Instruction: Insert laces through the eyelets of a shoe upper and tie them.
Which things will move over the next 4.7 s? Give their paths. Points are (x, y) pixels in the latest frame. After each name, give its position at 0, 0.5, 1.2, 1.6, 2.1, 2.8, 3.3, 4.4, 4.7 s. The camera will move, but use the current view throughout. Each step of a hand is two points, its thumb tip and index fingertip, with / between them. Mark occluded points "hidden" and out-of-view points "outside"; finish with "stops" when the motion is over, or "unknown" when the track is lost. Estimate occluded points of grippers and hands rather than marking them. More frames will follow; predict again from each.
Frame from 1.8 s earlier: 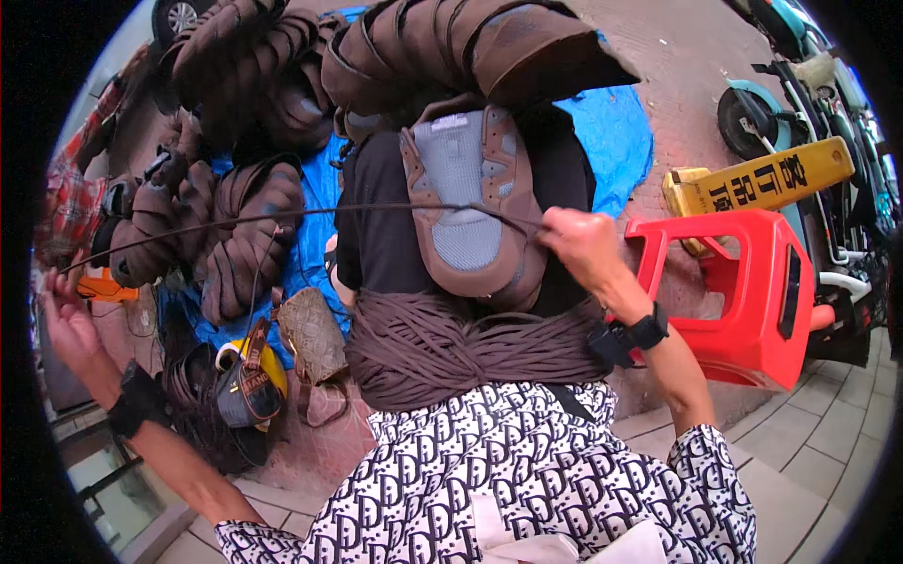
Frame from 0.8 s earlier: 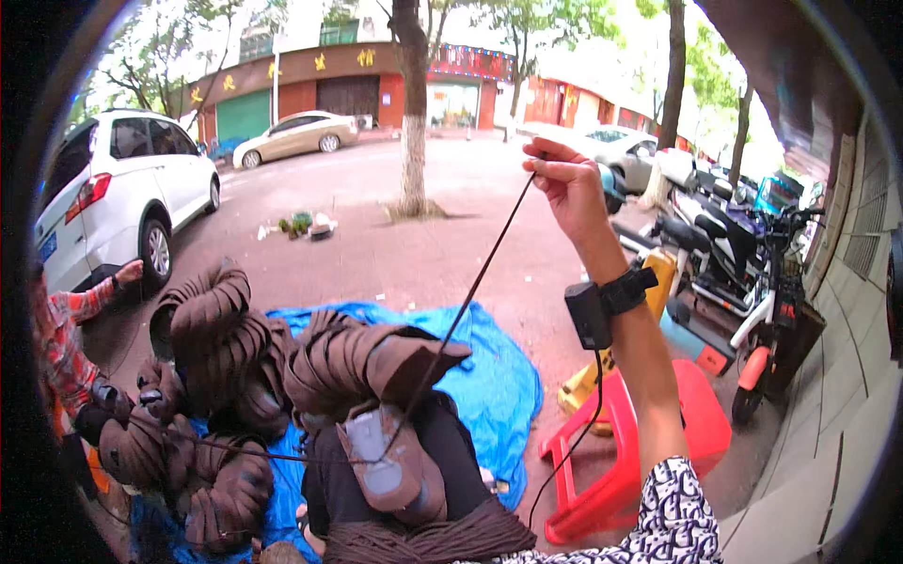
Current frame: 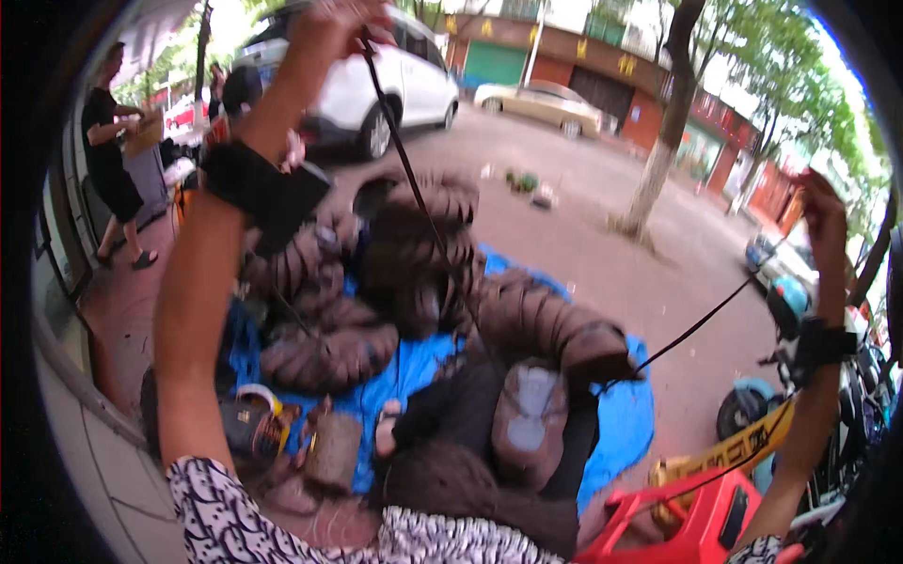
brown shoelace: (440, 247) (531, 409) (517, 425) (515, 417) (520, 421) (509, 418) (503, 419) (532, 433) (531, 431)
left hand: (383, 14)/(394, 16) (252, 173)/(258, 170) (508, 417)/(508, 413) (505, 415)/(504, 410) (503, 422)/(507, 415) (490, 424)/(497, 409) (501, 426)/(496, 413) (532, 414)/(529, 418) (535, 419)/(530, 423)
right hand: (811, 187)/(806, 163) (837, 344)/(833, 335) (528, 418)/(530, 420) (527, 406)/(527, 409) (524, 408)/(523, 411) (515, 413)/(515, 412) (510, 417)/(510, 414) (547, 440)/(549, 434) (541, 434)/(548, 429)

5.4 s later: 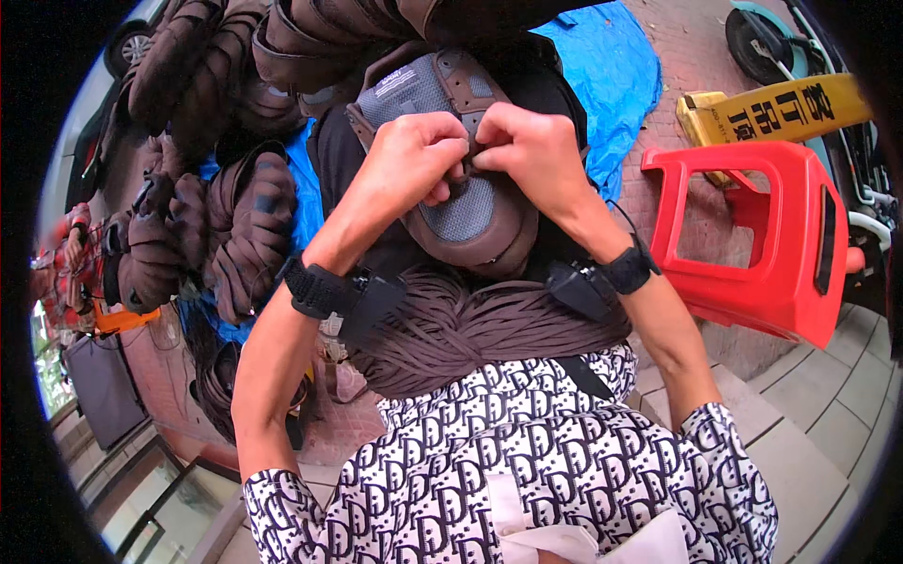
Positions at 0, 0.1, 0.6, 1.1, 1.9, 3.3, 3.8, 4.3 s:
brown and grey shoe upper: (444, 162) (448, 160) (449, 164) (448, 164) (451, 172) (437, 166) (460, 174) (454, 168)
brown shoelace: (466, 169) (467, 172) (471, 163) (465, 159) (444, 179) (411, 144) (432, 158) (416, 163)
left hand: (456, 146)/(468, 152) (451, 147)/(468, 151) (465, 142)/(471, 137) (431, 146)/(440, 135) (440, 145)/(443, 134) (130, 310)/(131, 305) (169, 200)/(164, 190) (364, 174)/(373, 147)
right hand: (487, 148)/(482, 135) (482, 160)/(470, 119) (488, 131)/(485, 124) (487, 147)/(488, 126) (442, 168)/(449, 156) (744, 62)/(736, 54) (697, 81)/(695, 62) (461, 146)/(425, 132)

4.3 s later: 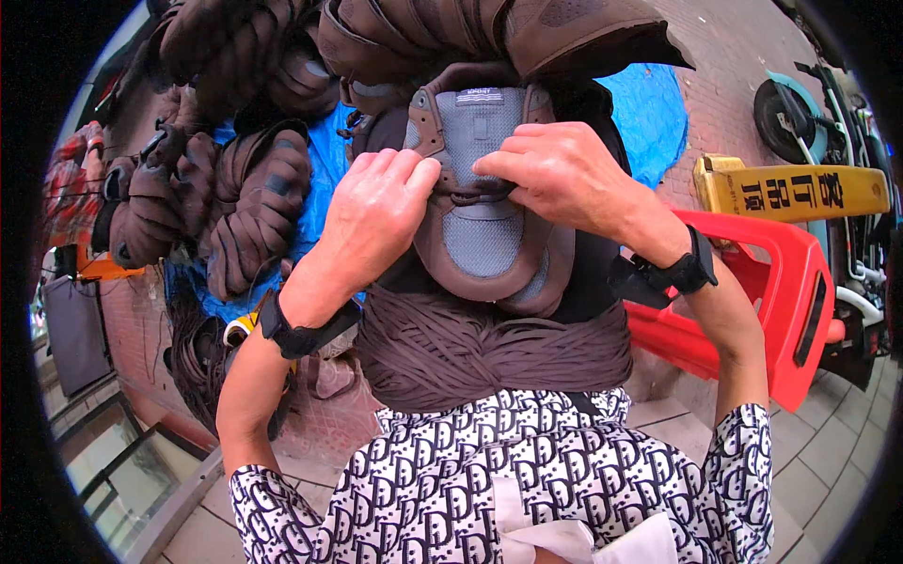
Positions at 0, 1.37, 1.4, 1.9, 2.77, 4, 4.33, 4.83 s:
brown shoelace: (473, 192) (486, 201) (487, 198) (489, 188) (491, 180) (486, 190) (460, 190) (460, 189)
left hand: (416, 189)/(434, 165) (377, 213)/(402, 197) (376, 207)/(400, 191) (367, 166)/(378, 151) (259, 128)/(288, 98) (122, 214)/(125, 205) (316, 151)/(324, 137) (439, 190)/(440, 180)
right hand: (519, 184)/(491, 164) (557, 213)/(561, 200) (560, 212)/(564, 198) (586, 190)/(590, 177) (672, 137)/(657, 126) (687, 129)/(676, 118) (496, 186)/(485, 180) (482, 191)/(478, 188)

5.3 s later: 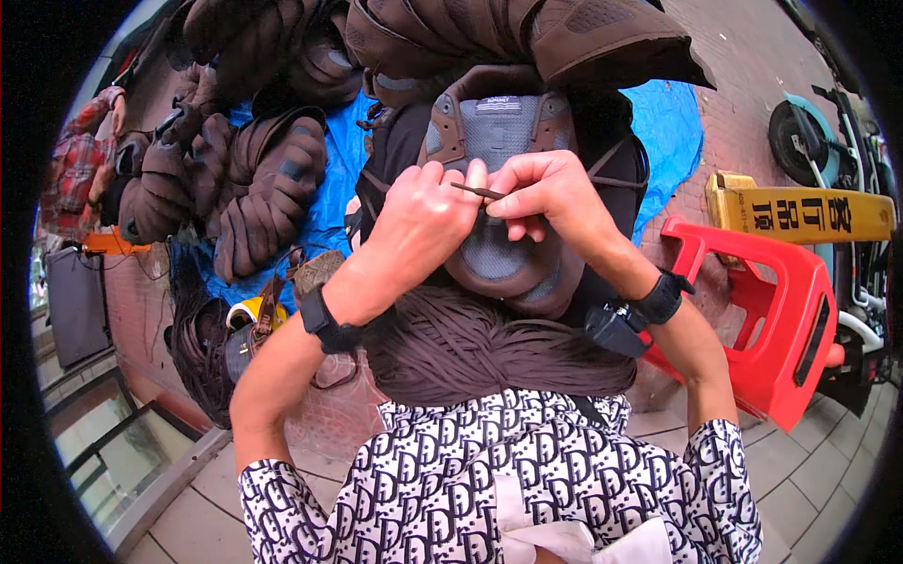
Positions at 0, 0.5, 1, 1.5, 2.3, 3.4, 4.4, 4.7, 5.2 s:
brown and grey shoe upper: (499, 190) (487, 187) (490, 185) (496, 187) (500, 192) (494, 191) (497, 191) (494, 191) (481, 186)
brown shoelace: (483, 193) (505, 195) (510, 190) (529, 198) (509, 228) (495, 178) (459, 179) (468, 181) (478, 190)
left hand: (462, 196)/(469, 176) (468, 185)/(460, 183) (485, 170)/(487, 166) (521, 177)/(523, 176) (485, 233)/(503, 238) (244, 125)/(250, 114) (432, 167)/(439, 157) (435, 174)/(444, 162) (446, 176)/(450, 162)
right hand: (494, 201)/(499, 204) (552, 199)/(549, 189) (541, 185)/(549, 181) (556, 188)/(566, 190) (495, 223)/(473, 205) (768, 145)/(760, 132) (487, 193)/(481, 176) (483, 186)/(475, 177) (505, 188)/(500, 183)

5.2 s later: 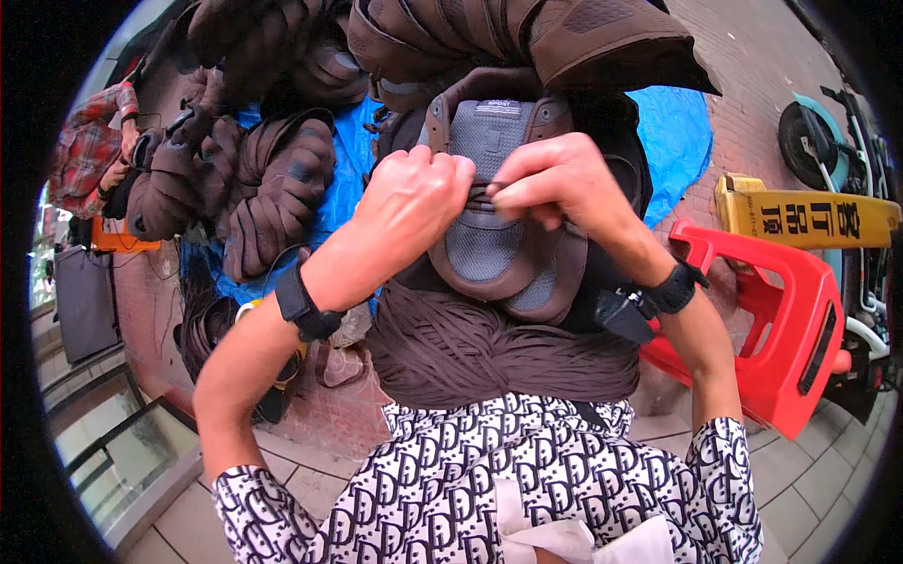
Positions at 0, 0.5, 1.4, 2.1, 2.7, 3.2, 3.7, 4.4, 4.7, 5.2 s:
brown and grey shoe upper: (487, 190) (485, 187) (501, 194) (489, 204) (493, 194) (500, 197) (499, 198) (497, 199) (506, 197) (490, 202)
brown shoelace: (481, 196) (501, 192) (528, 205) (505, 213) (496, 178) (499, 183) (493, 181) (490, 181) (485, 176) (483, 183)
left hand: (450, 181)/(454, 168) (471, 177)/(466, 171) (529, 169)/(532, 168) (461, 244)/(478, 247) (173, 201)/(172, 194) (184, 155)/(187, 143) (200, 139)/(210, 123) (216, 170)/(223, 159) (222, 168)/(228, 157) (207, 196)/(210, 190)
right hand: (507, 194)/(502, 190) (539, 186)/(541, 179) (555, 189)/(566, 191) (508, 183)/(488, 158) (743, 134)/(737, 131) (775, 150)/(767, 142) (534, 189)/(535, 185) (521, 200)/(529, 191) (522, 192)/(526, 180) (563, 151)/(550, 140)

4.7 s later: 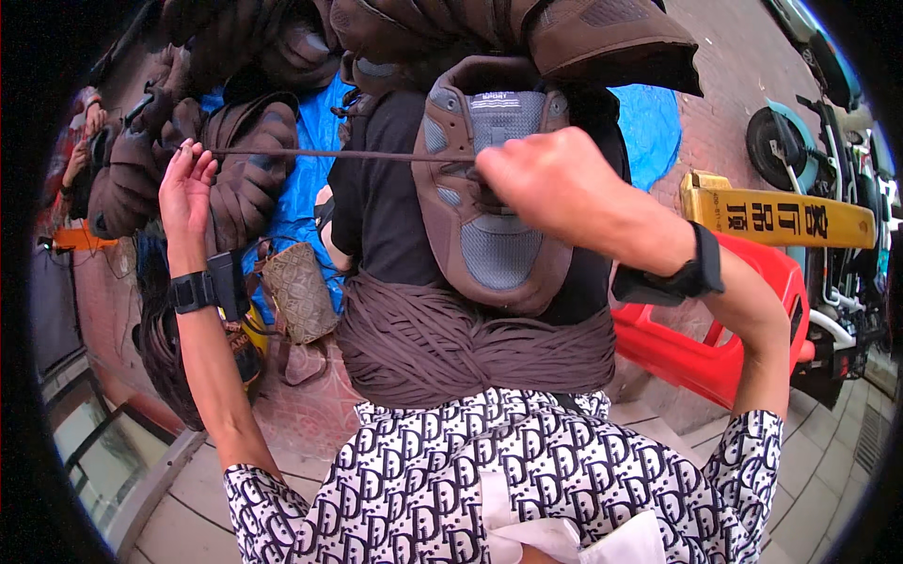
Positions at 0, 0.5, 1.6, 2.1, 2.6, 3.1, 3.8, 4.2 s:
brown and grey shoe upper: (494, 186) (481, 190) (481, 190) (485, 190) (490, 192) (479, 185) (474, 189) (465, 186)
brown shoelace: (463, 164) (458, 171) (482, 175) (478, 181) (480, 197) (470, 180) (461, 180) (457, 175)
left hand: (182, 153)/(189, 140) (166, 185)/(169, 178) (161, 120)/(170, 106) (422, 144)/(425, 133) (445, 173)/(451, 151) (431, 149)/(422, 142) (461, 111)/(461, 109) (430, 130)/(430, 122)
right hand: (507, 181)/(511, 169) (549, 142)/(537, 130) (752, 138)/(746, 121) (513, 174)/(509, 166) (485, 183)/(484, 183) (519, 164)/(509, 152) (491, 167)/(488, 148) (500, 165)/(498, 146)

